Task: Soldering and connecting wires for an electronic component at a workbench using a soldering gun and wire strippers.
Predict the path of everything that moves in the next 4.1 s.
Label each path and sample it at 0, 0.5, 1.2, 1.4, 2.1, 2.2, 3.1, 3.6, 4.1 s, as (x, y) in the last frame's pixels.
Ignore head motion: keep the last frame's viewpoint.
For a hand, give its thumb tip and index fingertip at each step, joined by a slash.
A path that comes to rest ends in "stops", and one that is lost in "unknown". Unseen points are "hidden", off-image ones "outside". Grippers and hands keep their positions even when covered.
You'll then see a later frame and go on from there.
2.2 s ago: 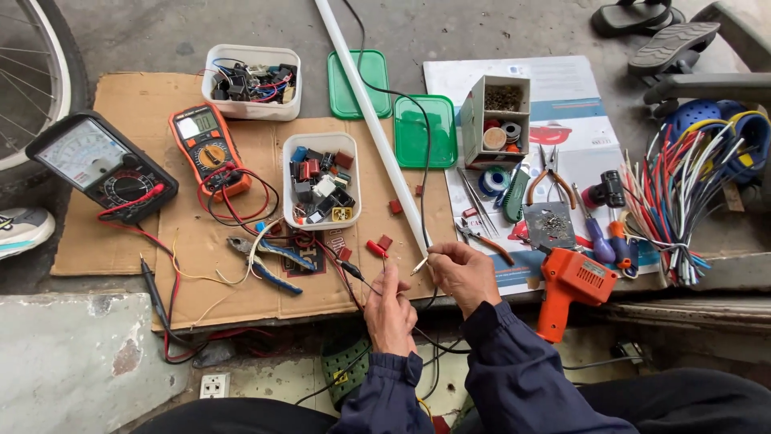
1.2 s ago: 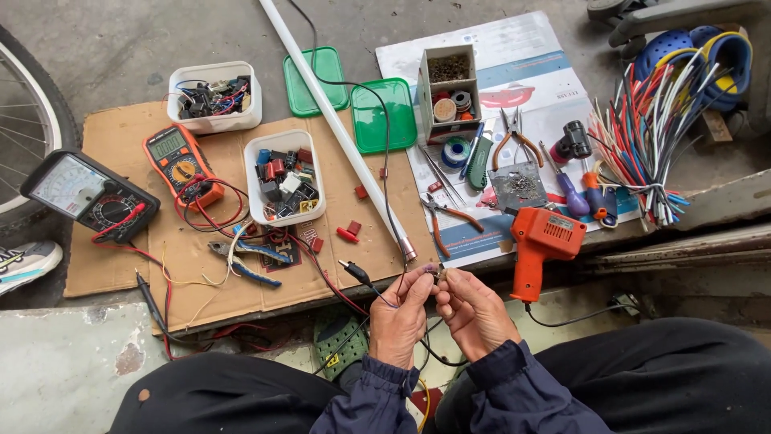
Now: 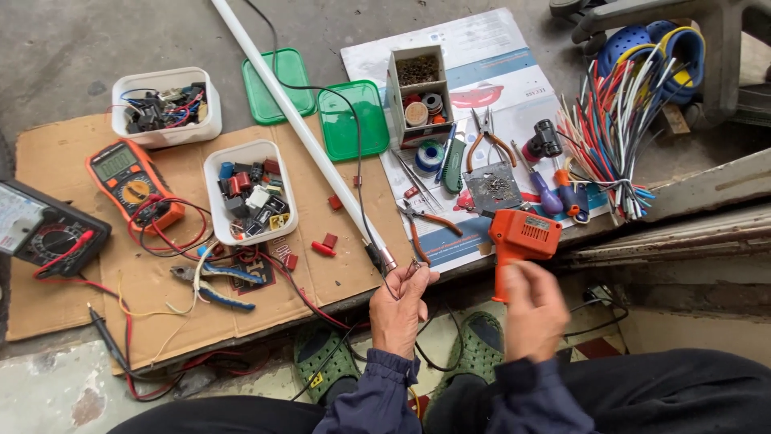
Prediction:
orange soldering gun: (520, 237) (518, 234) (516, 285) (520, 279) (535, 280) (542, 283) (501, 299) (502, 297) (507, 332)
bare metal alligator clip: (417, 265) (417, 262) (416, 251) hidden hidden hidden (440, 334) (440, 327) (390, 295)
black test lead with black alligator clip: (373, 256) (350, 260) (354, 247) (364, 231) hidden hidden hidden hidden hidden
left hand: (423, 270)/(425, 271) (413, 265)/(407, 261) (404, 253)/(401, 250) (412, 236)/(404, 234) (239, 120)/(224, 118) (319, 218)/(318, 214) (437, 342)/(435, 333) (427, 329)/(431, 319) (381, 302)/(376, 296)
right hand: (510, 271)/(514, 263) (492, 246)/(496, 263) (478, 304)/(477, 301) (484, 293)/(487, 273) (492, 296)/(499, 266) (496, 297)/(490, 278) (453, 325)/(454, 299) (452, 319)/(452, 296) (462, 353)/(460, 363)

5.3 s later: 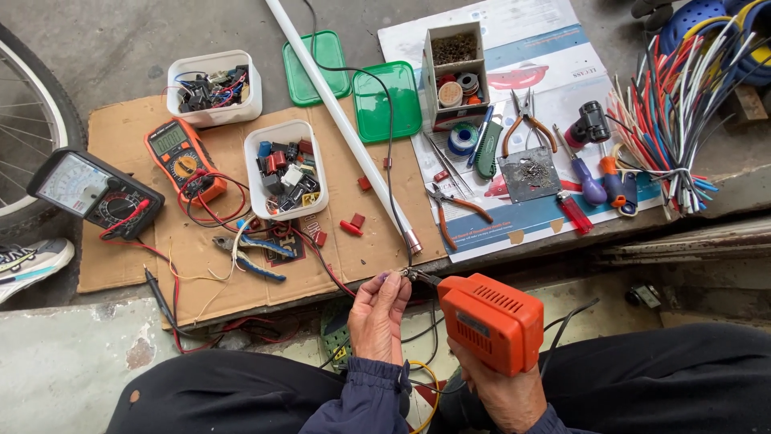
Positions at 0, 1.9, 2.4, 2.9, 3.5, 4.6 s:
orange soldering gun: (490, 323) hidden hidden hidden (538, 320) (517, 319)
bare metal alligator clip: (404, 274) (405, 268) (406, 266) (419, 261) (422, 257) (430, 259)
left hand: (394, 280)/(386, 277) (391, 277)/(384, 273) (396, 277)/(390, 272) (412, 273)/(407, 272) (413, 264)/(410, 257) (421, 266)/(416, 260)

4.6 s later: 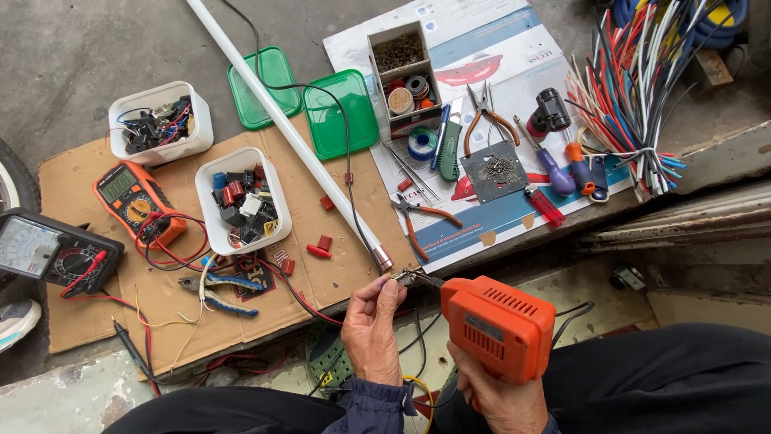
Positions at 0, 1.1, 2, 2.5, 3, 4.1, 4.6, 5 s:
orange soldering gun: (498, 327) (546, 222) (557, 226) (570, 226) (547, 231) (508, 224) stops
bare metal alligator clip: (401, 276) (454, 181) (449, 187) (439, 197) (369, 236) (282, 263) (242, 279) (387, 223)
black test lead with black alligator clip: hidden hidden hidden hidden hidden hidden (353, 377) (392, 282)
left hand: (392, 286)/(388, 278) (449, 180)/(446, 180) (444, 186)/(439, 183) (430, 193)/(426, 191) (353, 230)/(352, 222) (254, 273)/(261, 260) (213, 293)/(222, 273) (370, 220)/(370, 213)
right hand: (458, 349)/(466, 323) (503, 229)/(505, 228) (513, 231)/(508, 232) (525, 230)/(525, 223) (515, 232)/(502, 243) (440, 326)/(436, 317) (367, 391)/(364, 373) (425, 318)/(420, 315)

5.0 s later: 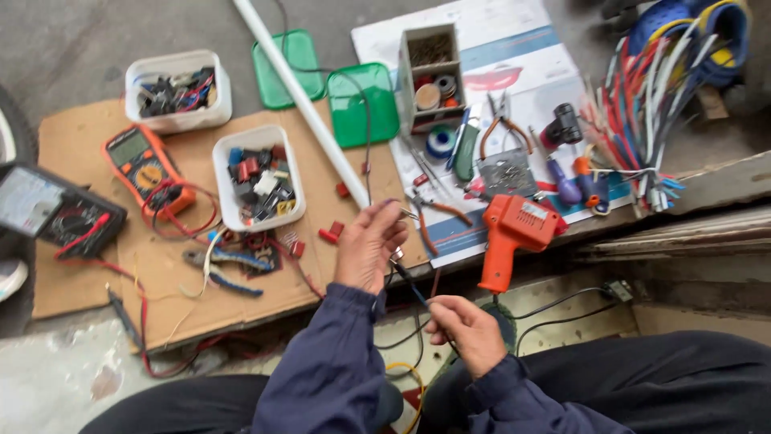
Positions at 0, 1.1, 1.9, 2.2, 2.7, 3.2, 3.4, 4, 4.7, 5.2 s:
orange soldering gun: (516, 228) (516, 228) (516, 228) (516, 228) (516, 228) (516, 228) (516, 228) (516, 228) (530, 219) (597, 222)
bare metal alligator clip: (406, 213) (443, 207) stops
black test lead with black alligator clip: (402, 272) (433, 245) (434, 240) (423, 249) (413, 214) (405, 237) (402, 240) (419, 221) stops
small orange-handled wire cutters: (426, 210) (426, 210) (426, 210) (426, 210) (426, 210) (388, 243) stops
left hand: (394, 208)/(391, 202) (416, 215)/(417, 219) (400, 202)/(405, 204) (449, 264)/(446, 277) (434, 229)/(436, 233) (419, 253)/(414, 263) (421, 255)/(423, 261) (440, 236)/(440, 243) stops
right hand: (433, 309)/(427, 306) (458, 274)/(450, 282) (455, 268)/(446, 274) (449, 273)/(440, 282) (754, 328)/(719, 294) (456, 225)/(452, 206) (451, 222)/(446, 206) (518, 253)/(523, 252) (497, 235)/(498, 247) (556, 243)/(560, 251)

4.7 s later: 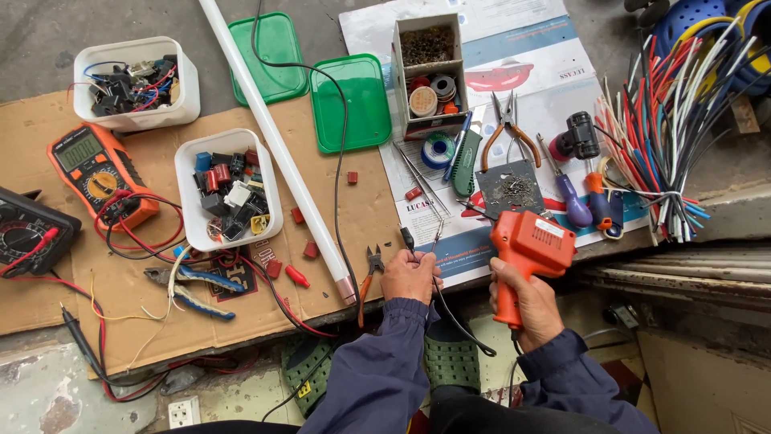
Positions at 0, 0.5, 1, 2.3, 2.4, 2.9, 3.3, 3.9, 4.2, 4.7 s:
orange soldering gun: (530, 247) (608, 259) (575, 239) (570, 229) (570, 230) (569, 229) (572, 229) (568, 228) (571, 227) (581, 220)
right hand: (493, 264)/(493, 274) (559, 280)/(562, 288) (536, 263)/(537, 276) (528, 253)/(529, 270) (528, 253)/(529, 271) (527, 253)/(529, 270) (528, 253)/(530, 269) (525, 253)/(528, 270) (531, 252)/(531, 268) (539, 244)/(539, 259)

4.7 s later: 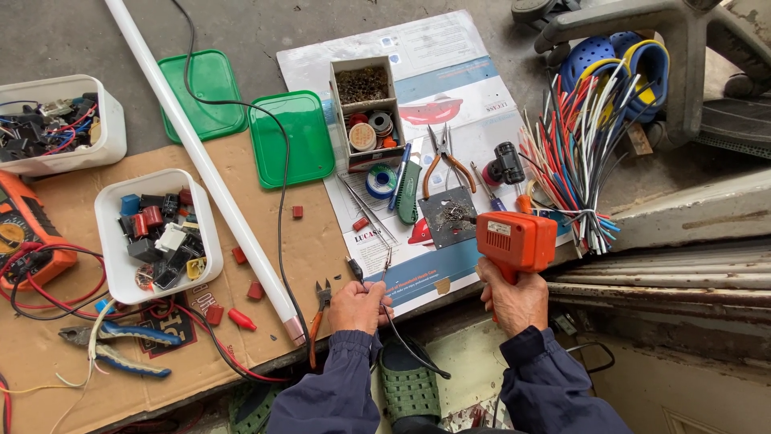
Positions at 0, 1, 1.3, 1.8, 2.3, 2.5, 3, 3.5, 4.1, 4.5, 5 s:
orange soldering gun: (514, 241) (523, 247) (517, 234) (512, 235) (522, 247) (507, 259) (473, 285) (457, 296) (453, 286) (450, 282) (447, 278)
right hand: (481, 265)/(482, 279) (487, 269)/(489, 286) (483, 261)/(486, 276) (484, 263)/(484, 278) (484, 268)/(484, 277) (472, 282)/(474, 290) (443, 309)/(445, 326) (433, 325)/(435, 326) (428, 314)/(432, 323) stops

